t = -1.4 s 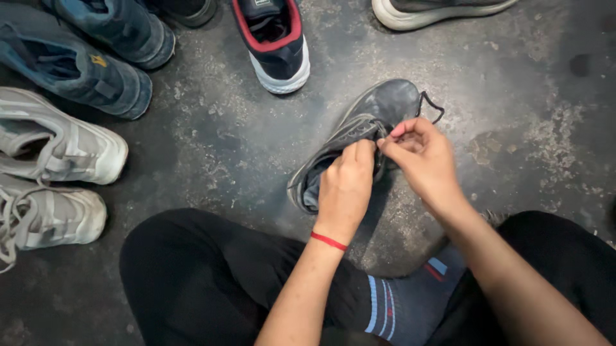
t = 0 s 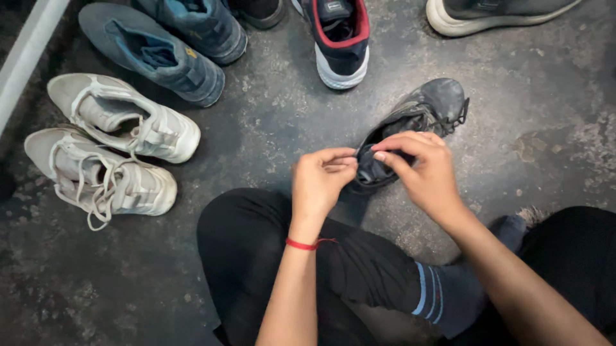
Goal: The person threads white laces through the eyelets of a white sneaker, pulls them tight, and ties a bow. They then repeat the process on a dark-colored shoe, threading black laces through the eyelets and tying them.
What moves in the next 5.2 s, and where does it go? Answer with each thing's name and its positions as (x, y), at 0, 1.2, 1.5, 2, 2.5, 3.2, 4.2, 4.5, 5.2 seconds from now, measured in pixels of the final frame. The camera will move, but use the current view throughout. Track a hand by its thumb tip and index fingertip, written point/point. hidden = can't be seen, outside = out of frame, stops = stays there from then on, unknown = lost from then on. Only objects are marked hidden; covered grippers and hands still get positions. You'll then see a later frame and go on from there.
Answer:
worn black shoe: (409, 130) (411, 128) (410, 129) (411, 127) (408, 140) (410, 123) (434, 116) (423, 123) (429, 137)
black shoelace: (424, 125) (427, 121) (425, 120) (425, 118) (377, 139) (311, 136) (397, 169) (442, 165) (464, 207)
left hand: (354, 163)/(352, 149) (372, 146)/(369, 125) (374, 146)/(367, 121) (377, 143)/(372, 118) (366, 138)/(362, 129) (225, 142)/(203, 141) (389, 162)/(398, 154) (383, 122)/(377, 103) (413, 156)/(413, 98)
right hand: (379, 156)/(379, 149) (386, 149)/(387, 141) (386, 151)/(388, 146) (383, 155)/(392, 137) (384, 183)/(375, 121) (397, 155)/(399, 106) (402, 171)/(386, 155) (474, 136)/(445, 136) (479, 226)/(462, 209)

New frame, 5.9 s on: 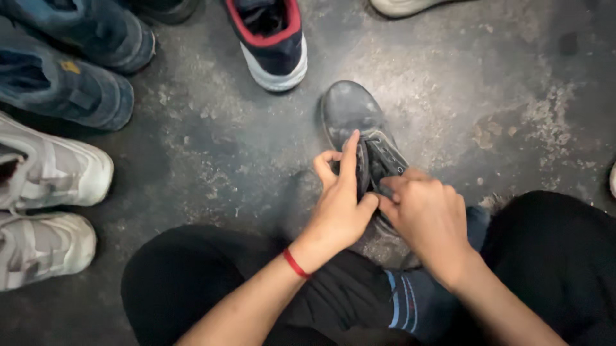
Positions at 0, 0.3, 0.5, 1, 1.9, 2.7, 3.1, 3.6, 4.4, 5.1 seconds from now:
worn black shoe: (371, 154) (369, 164) (372, 166) (378, 174) (378, 174) (378, 174) (378, 174) (383, 166) (388, 162) (386, 155)
black shoelace: (387, 183) (404, 183) (414, 158) (421, 151) (432, 117) (425, 148) (436, 146) (377, 131) (394, 141) (399, 138)
left hand: (368, 196)/(347, 130) (373, 211)/(338, 138) (384, 214)/(344, 126) (405, 132)/(419, 129) (392, 105)/(396, 113) (432, 131)/(446, 89) (432, 159)/(458, 137) (371, 135)/(372, 125) (388, 138)/(380, 127) (392, 143)/(390, 142)
right hand: (378, 198)/(387, 187) (405, 183)/(402, 177) (445, 161)/(426, 170) (462, 151)/(436, 157) (508, 142)/(475, 146) (485, 141)/(463, 148) (448, 153)/(434, 164) (383, 182)/(404, 153) (413, 151)/(411, 145) (421, 142)/(409, 142)

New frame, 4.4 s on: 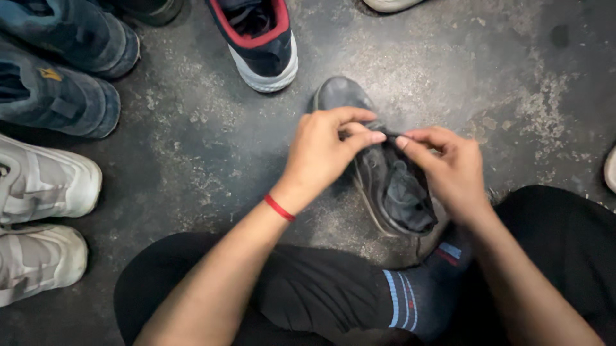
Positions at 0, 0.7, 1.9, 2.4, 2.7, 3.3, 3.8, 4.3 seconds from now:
worn black shoe: (377, 157) (375, 150) (390, 148) (377, 151) (373, 152) (366, 152) stops
black shoelace: (383, 135) (388, 131) (407, 133) (434, 156) (404, 153) (406, 164) (406, 168) (410, 178)
left hand: (377, 132)/(369, 120) (381, 136)/(379, 136) (387, 165)/(373, 117) (373, 171)/(348, 84) (369, 167)/(345, 93) (355, 161)/(334, 97) (355, 161)/(334, 94) (360, 162)/(332, 96)
right hand: (402, 144)/(400, 138) (410, 134)/(398, 134) (437, 129)/(432, 129) (483, 136)/(472, 127) (414, 148)/(420, 125) (430, 169)/(427, 171) (401, 148)/(403, 144) (389, 199)/(412, 193)

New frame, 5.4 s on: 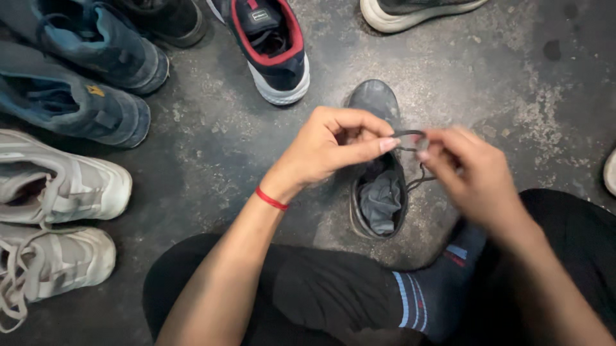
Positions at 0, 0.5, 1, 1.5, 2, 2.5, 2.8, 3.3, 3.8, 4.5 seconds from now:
black shoelace: (409, 136) (374, 113) (406, 123) (424, 135) (427, 169) (377, 144) (370, 144) (368, 143) (364, 144) (330, 150)
left hand: (385, 144)/(391, 140) (365, 97)/(390, 120) (407, 117)/(411, 137) (410, 161)/(406, 148) (369, 181)/(348, 143) (356, 164)/(356, 144) (350, 163)/(355, 146) (350, 164)/(353, 146) (356, 146)/(358, 147) (297, 91)/(304, 93)
right hand: (418, 161)/(410, 138) (388, 148)/(389, 140) (427, 118)/(407, 112) (463, 99)/(444, 81) (477, 109)/(467, 104) (385, 147)/(388, 145) (375, 151)/(378, 148) (371, 151)/(371, 149) (365, 155)/(367, 148) (358, 202)/(404, 143)

